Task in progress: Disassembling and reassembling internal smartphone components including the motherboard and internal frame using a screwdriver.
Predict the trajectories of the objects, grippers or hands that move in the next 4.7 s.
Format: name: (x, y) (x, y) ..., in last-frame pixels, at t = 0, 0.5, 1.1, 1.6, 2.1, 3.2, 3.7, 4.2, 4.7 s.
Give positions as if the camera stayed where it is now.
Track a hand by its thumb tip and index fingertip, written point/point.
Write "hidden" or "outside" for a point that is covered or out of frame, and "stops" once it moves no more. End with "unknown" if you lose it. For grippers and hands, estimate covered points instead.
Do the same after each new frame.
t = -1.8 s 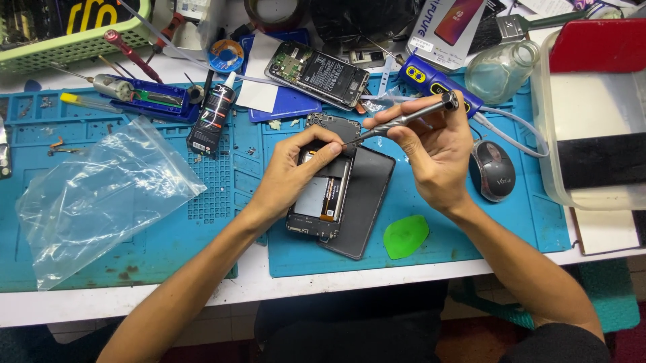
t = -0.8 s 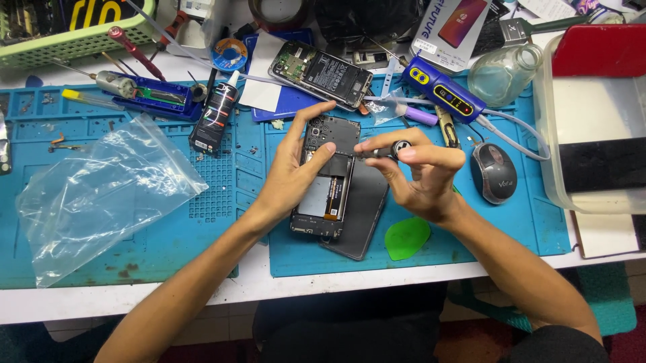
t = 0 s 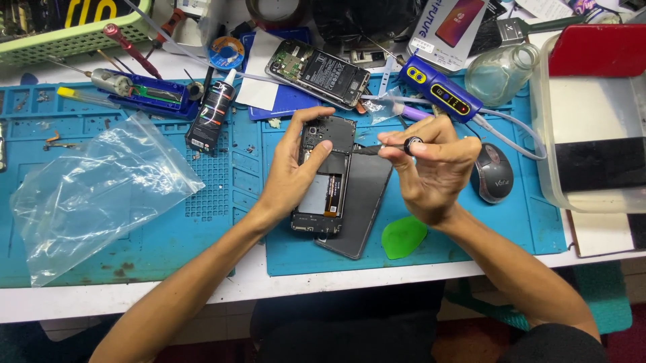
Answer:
dark gray precision screwdriver: (388, 149) (380, 139) (379, 145) (374, 141) (393, 120) (405, 127) (400, 134) (402, 130) (401, 125)
left hand: (325, 141)/(329, 108) (324, 140)/(330, 109) (328, 147)/(332, 116) (320, 137)/(321, 112) (328, 139)/(338, 127) (338, 143)/(338, 144) (338, 143)/(338, 147) (339, 143)/(346, 141) (339, 148)/(335, 121)
right hand: (388, 145)/(418, 145) (369, 151)/(398, 130) (367, 154)/(393, 135) (363, 149)/(392, 136) (384, 129)/(433, 90) (394, 135)/(451, 120) (391, 143)/(444, 136) (390, 140)/(447, 123) (397, 133)/(432, 126)

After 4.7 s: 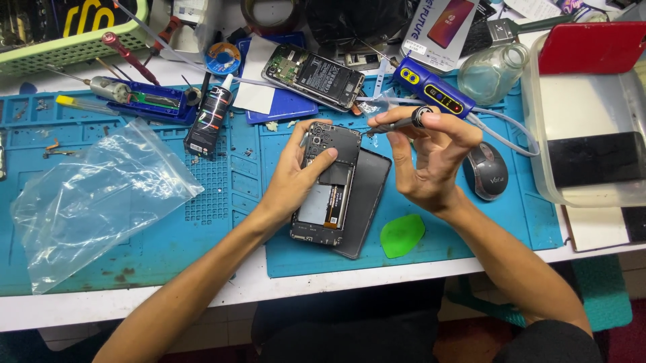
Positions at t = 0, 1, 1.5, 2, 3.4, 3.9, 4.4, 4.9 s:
dark gray precision screwdriver: (396, 124) (389, 122) (387, 119) (382, 120) (390, 124) (378, 137) (404, 129) (404, 136)
left hand: (335, 149)/(330, 122) (338, 156)/(340, 140) (344, 161)/(345, 146) (344, 160)/(345, 145) (348, 158)/(355, 140) (347, 152)/(350, 148) (340, 151)/(342, 154) (340, 151)/(342, 155)
right hand: (392, 132)/(425, 124) (380, 131)/(414, 112) (378, 127)/(411, 101) (371, 131)/(404, 105) (378, 133)/(424, 94) (363, 149)/(399, 113) (391, 138)/(445, 124) (391, 145)/(451, 129)

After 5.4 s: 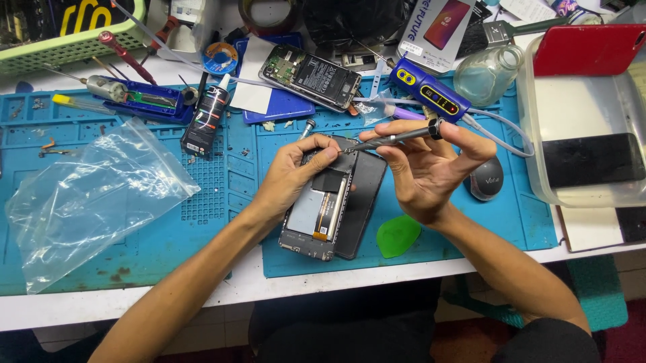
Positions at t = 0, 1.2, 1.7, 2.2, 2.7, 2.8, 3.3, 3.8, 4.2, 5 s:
opened black smartphone with inner frame: (319, 197) (329, 195) (328, 196) (329, 197) (329, 198) stops
dark gray precision screwdriver: (396, 139) (372, 174) (361, 172) (366, 172) (359, 171) (360, 165) (359, 168) (362, 165) (351, 152) (358, 164)
left hand: (336, 152)/(337, 155) (348, 176)/(355, 132) (347, 175)/(359, 140) (348, 176)/(358, 137) (351, 173)/(358, 134) (350, 176)/(357, 135) (350, 177)/(356, 136) (353, 180)/(357, 136) (351, 183)/(351, 143) (359, 183)/(363, 138)
right hand: (384, 147)/(439, 135) (367, 178)/(409, 183) (356, 174)/(386, 174) (346, 176)/(400, 170) (343, 178)/(381, 164) (340, 183)/(387, 158) (347, 175)/(393, 155) (348, 170)/(387, 157) (342, 167)/(371, 143) (344, 170)/(387, 151)

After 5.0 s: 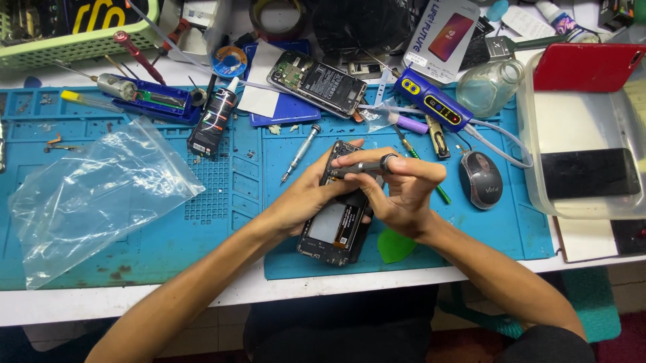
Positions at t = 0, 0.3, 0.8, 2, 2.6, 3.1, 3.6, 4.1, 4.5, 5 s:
opened black smartphone with inner frame: (336, 205) (329, 193) (325, 184) (327, 181) (324, 184) (329, 189) (329, 188) (332, 192) (336, 208) (336, 208)
dark gray precision screwdriver: (364, 167) (413, 124) (394, 119) (390, 131) (419, 139) (408, 129) (404, 131) (416, 136) (383, 147) (379, 146)
left hand: (364, 186)/(368, 143) (347, 167)/(332, 122) (347, 163)/(347, 151) (351, 164)/(351, 158) (337, 149)/(331, 153) (344, 157)/(340, 162) (344, 158)/(342, 164) (351, 168)/(329, 107) (356, 188)/(364, 158) (360, 194)/(368, 158)
right hand: (350, 173)/(394, 155) (391, 135)/(452, 108) (385, 131)/(433, 88) (373, 146)/(421, 106) (399, 147)/(465, 130) (389, 139)/(452, 109) (385, 140)/(443, 113) (397, 144)/(458, 130) (370, 155)/(409, 146) (365, 155)/(412, 141)

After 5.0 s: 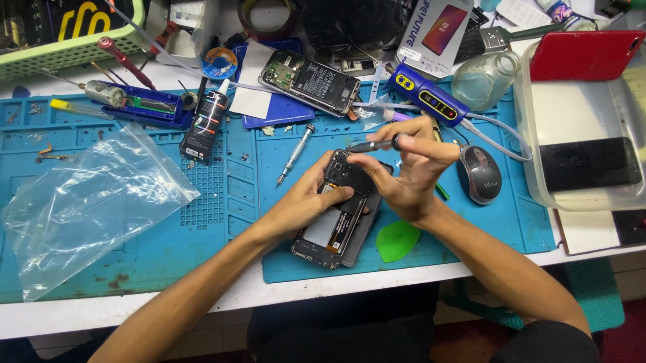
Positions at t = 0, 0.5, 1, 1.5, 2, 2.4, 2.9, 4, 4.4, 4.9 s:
opened black smartphone with inner frame: (333, 210) (333, 212) (333, 210) (335, 214) (336, 212) (335, 214) (325, 197) (318, 185) stops
dark gray precision screwdriver: (374, 146) (374, 146) (371, 137) (369, 135) (371, 136) (368, 146) (395, 116) (383, 127) (380, 136) (383, 142)
left hand: (357, 195)/(364, 157) (359, 196)/(368, 162) (353, 194)/(362, 162) (356, 201)/(362, 164) (359, 200)/(368, 171) (355, 196)/(360, 164) (353, 186)/(324, 107) (343, 165)/(344, 155) (342, 163)/(342, 157) (342, 158)/(344, 157)
right hand: (361, 156)/(407, 140) (362, 151)/(407, 127) (358, 150)/(402, 118) (359, 145)/(397, 113) (362, 148)/(400, 118) (363, 154)/(397, 133) (393, 119)/(448, 78) (377, 129)/(425, 87) (370, 145)/(424, 104) (373, 147)/(432, 111)

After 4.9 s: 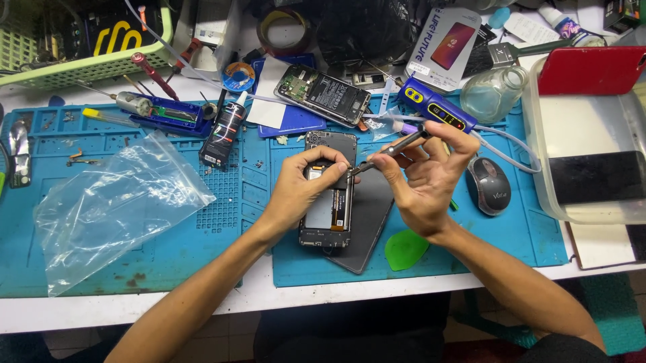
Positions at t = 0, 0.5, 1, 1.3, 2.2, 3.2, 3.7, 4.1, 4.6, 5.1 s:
opened black smartphone with inner frame: (328, 190) (329, 195) (331, 197) (335, 204) (339, 208) (338, 209) (341, 209) (338, 208) (337, 204) (333, 194)
dark gray precision screwdriver: (392, 150) (400, 156) (405, 157) (405, 144) (392, 148) (391, 154) (392, 156) (384, 140) (388, 151) (461, 134)
left hand: (351, 166)/(353, 164) (347, 161)/(352, 167) (350, 164)/(354, 170) (350, 183)/(347, 131) (356, 186)/(366, 157) (358, 188)/(368, 157) (360, 188)/(369, 157) (358, 186)/(368, 156) (356, 185)/(366, 151) (348, 175)/(353, 134)
right hand: (381, 156)/(438, 121) (389, 159)/(447, 148) (388, 159)/(453, 148) (390, 151)/(443, 141) (381, 156)/(416, 144) (380, 159)/(421, 147) (380, 161)/(422, 150) (376, 147)/(405, 122) (371, 163)/(415, 150) (447, 135)/(551, 138)

